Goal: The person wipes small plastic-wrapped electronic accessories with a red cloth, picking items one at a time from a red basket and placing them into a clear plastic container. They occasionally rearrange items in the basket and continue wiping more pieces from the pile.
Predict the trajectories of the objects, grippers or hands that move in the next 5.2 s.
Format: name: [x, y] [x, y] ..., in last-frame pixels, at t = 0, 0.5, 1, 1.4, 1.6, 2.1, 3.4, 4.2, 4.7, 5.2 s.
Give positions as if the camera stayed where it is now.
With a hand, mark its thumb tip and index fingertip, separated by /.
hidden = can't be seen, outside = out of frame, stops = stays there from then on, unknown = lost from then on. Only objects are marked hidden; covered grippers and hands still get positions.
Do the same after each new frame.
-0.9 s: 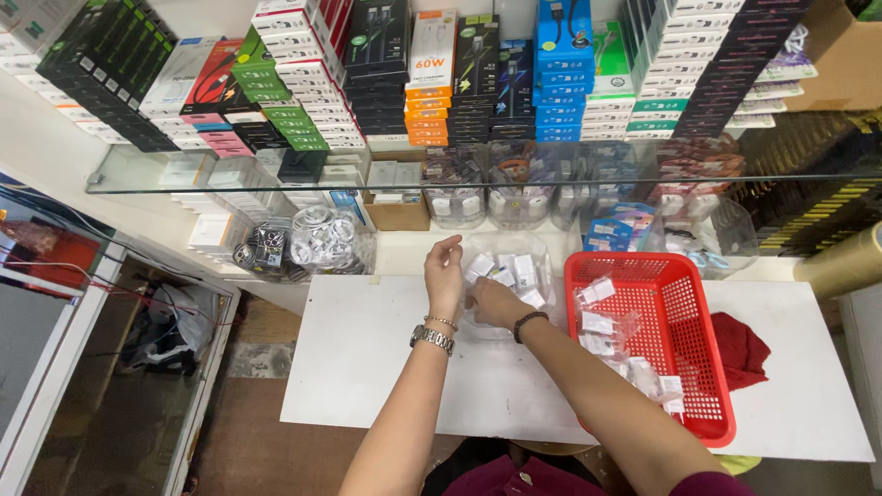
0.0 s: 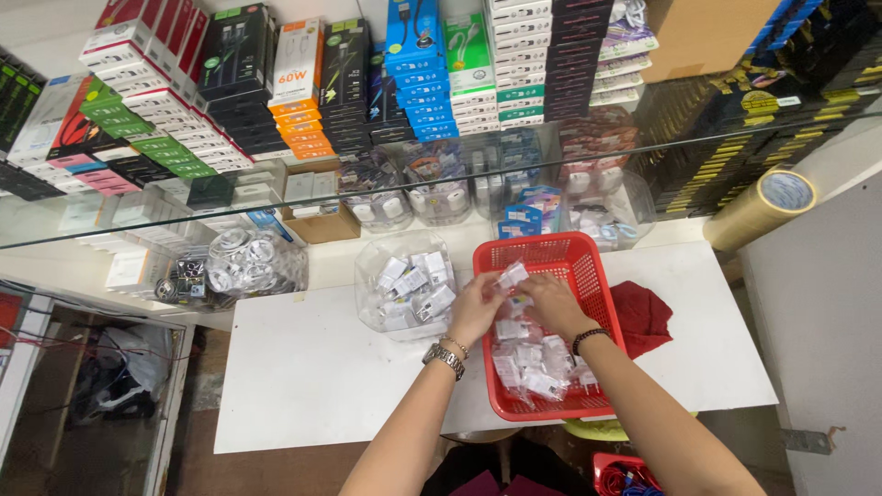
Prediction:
red cloth: [639, 317] [622, 313] [536, 241] [519, 265] [544, 242] [671, 270] [644, 317] [644, 317] [626, 311] [562, 233]
plastic-wrapped white charger: [517, 303] [528, 279] [518, 279] [513, 273] [510, 268] [535, 283] hidden hidden hidden hidden
plastic-wrapped white charger: hidden hidden hidden hidden hidden hidden hidden [515, 300] [520, 279] [538, 286]
left hand: [502, 293]/[496, 277] [510, 266]/[529, 260] [511, 268]/[524, 257] [495, 259]/[504, 247] [519, 262]/[517, 251] [535, 279]/[524, 263] [441, 303]/[435, 302] [512, 284]/[489, 263] [504, 264]/[520, 255] [521, 275]/[538, 263]
right hand: [526, 312]/[514, 288] [618, 341]/[612, 306] [517, 249]/[538, 249] [522, 259]/[535, 238] [535, 237]/[532, 238] [661, 255]/[676, 253] [444, 287]/[439, 289] [516, 312]/[516, 282] [620, 318]/[636, 301] [579, 220]/[577, 218]

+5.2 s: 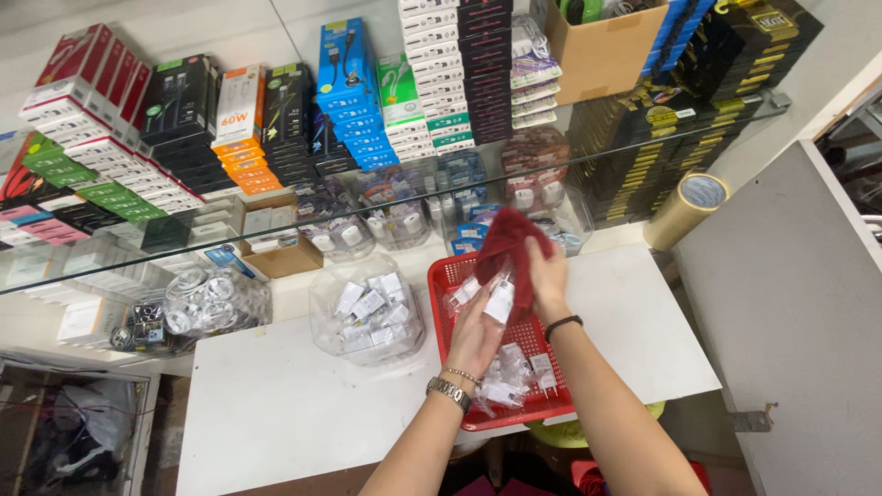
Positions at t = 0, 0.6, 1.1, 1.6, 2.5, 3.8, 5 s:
red cloth: [511, 249] [497, 276] [580, 266] [596, 305] stops
plastic-wrapped white charger: [499, 302] [507, 300] [514, 298] [481, 284] [391, 299] hidden hidden
plastic-wrapped white charger: hidden hidden hidden hidden hidden [490, 299] [387, 292]
left hand: [482, 293]/[497, 280] [488, 278]/[503, 276] [512, 285]/[525, 280] [495, 290]/[458, 253] [388, 303]/[389, 297] [493, 293]/[497, 283] [382, 307]/[382, 306]
right hand: [531, 236]/[530, 234] [518, 241]/[512, 248] [609, 235]/[621, 229] [486, 275]/[477, 261] [382, 314]/[375, 295] [501, 282]/[496, 274] [380, 295]/[383, 281]

